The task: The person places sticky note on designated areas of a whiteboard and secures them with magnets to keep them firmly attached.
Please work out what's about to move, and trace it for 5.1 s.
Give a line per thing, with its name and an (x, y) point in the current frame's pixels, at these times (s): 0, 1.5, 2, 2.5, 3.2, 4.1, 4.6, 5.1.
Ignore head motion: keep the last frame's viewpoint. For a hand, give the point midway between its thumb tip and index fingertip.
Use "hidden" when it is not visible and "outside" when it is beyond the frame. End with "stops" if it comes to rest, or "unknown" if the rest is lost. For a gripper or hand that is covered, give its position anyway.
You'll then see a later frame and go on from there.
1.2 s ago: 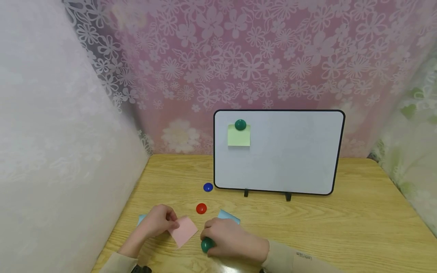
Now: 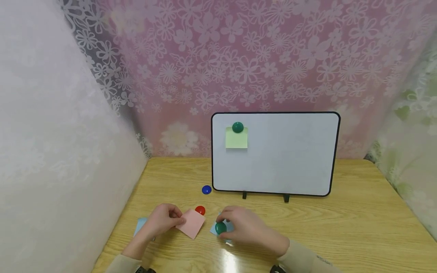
pink sticky note: (191, 224) (212, 213) (222, 208) (234, 203) (245, 198) (263, 193) (272, 186) (279, 177)
green round magnet: (221, 227) (247, 206) (257, 199) (269, 191) (276, 187) (289, 183) (297, 180) (303, 174)
left hand: (188, 219) (209, 210) (218, 206) (231, 202) (241, 198) (258, 192) (268, 187) (274, 178)
right hand: (223, 230) (250, 208) (259, 199) (270, 192) (278, 188) (291, 183) (299, 181) (305, 175)

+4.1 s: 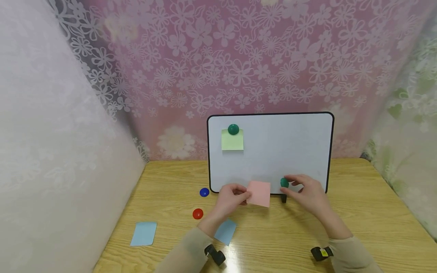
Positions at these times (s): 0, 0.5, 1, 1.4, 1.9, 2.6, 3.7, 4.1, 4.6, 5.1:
pink sticky note: (259, 193) (268, 187) (274, 178) (276, 173) (278, 162) (280, 153) (283, 142) (285, 140) stops
green round magnet: (285, 183) (292, 180) (298, 174) (303, 169) (300, 161) (293, 148) (288, 134) (289, 130) stops
left hand: (255, 193) (264, 187) (270, 178) (273, 174) (274, 163) (276, 154) (278, 141) (282, 139) stops
right hand: (287, 183) (294, 181) (300, 175) (306, 170) (302, 163) (296, 150) (292, 134) (293, 130) stops

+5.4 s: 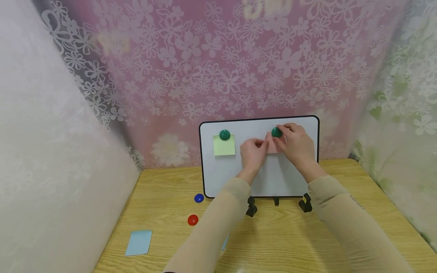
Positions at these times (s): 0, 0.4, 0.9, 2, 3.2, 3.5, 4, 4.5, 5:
left hand: (271, 142) (271, 142) (271, 142) (269, 145) (264, 162) (262, 178) (253, 196) (236, 201) (219, 202)
right hand: (281, 132) (280, 133) (279, 132) (282, 135) (277, 155) (273, 164) (265, 178) (255, 193) (248, 203)

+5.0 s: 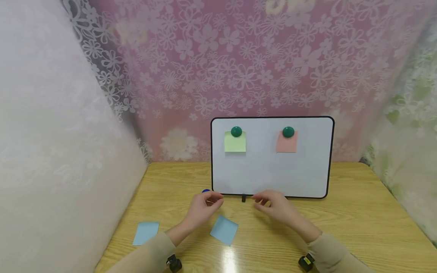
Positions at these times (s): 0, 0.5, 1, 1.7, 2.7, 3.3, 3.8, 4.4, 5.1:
left hand: (228, 199) (214, 201) (205, 202) (209, 193) stops
right hand: (257, 201) (250, 206) (244, 210) (237, 220) (237, 225) (238, 226) (239, 226) (239, 227) (238, 223)

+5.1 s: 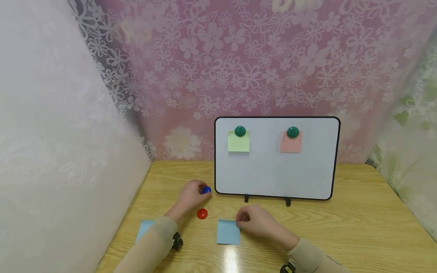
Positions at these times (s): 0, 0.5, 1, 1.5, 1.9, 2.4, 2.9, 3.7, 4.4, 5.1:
blue sticky note: (229, 232) (228, 231) (229, 230) (230, 225) (233, 224) (233, 223) (235, 220) (244, 210) (247, 200) (245, 189)
blue round magnet: (206, 190) (205, 189) (205, 189) (203, 187) (203, 185) (203, 184) (206, 183) (209, 183) (215, 178) (226, 178)
left hand: (214, 190) (213, 190) (213, 189) (211, 186) (211, 184) (211, 184) (214, 183) (217, 182) (224, 178) (235, 178)
right hand: (241, 223) (240, 221) (241, 221) (242, 216) (244, 214) (244, 213) (247, 209) (255, 199) (259, 189) (256, 179)

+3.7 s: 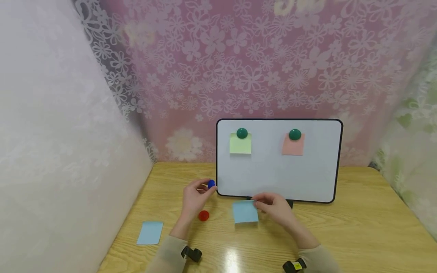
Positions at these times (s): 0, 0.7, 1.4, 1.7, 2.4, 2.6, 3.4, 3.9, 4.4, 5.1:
blue sticky note: (245, 212) (249, 202) (246, 191) (245, 188) (243, 182) (243, 180) (242, 176) (241, 174) stops
blue round magnet: (211, 184) (217, 180) (228, 180) (230, 180) (230, 178) (230, 178) (233, 176) (234, 174) (235, 170) (235, 168)
left hand: (219, 184) (225, 180) (236, 180) (239, 180) (239, 178) (239, 178) (241, 176) (241, 174) (243, 170) (242, 167)
right hand: (257, 201) (261, 191) (257, 181) (256, 178) (255, 174) (254, 173) (254, 170) (252, 168) stops

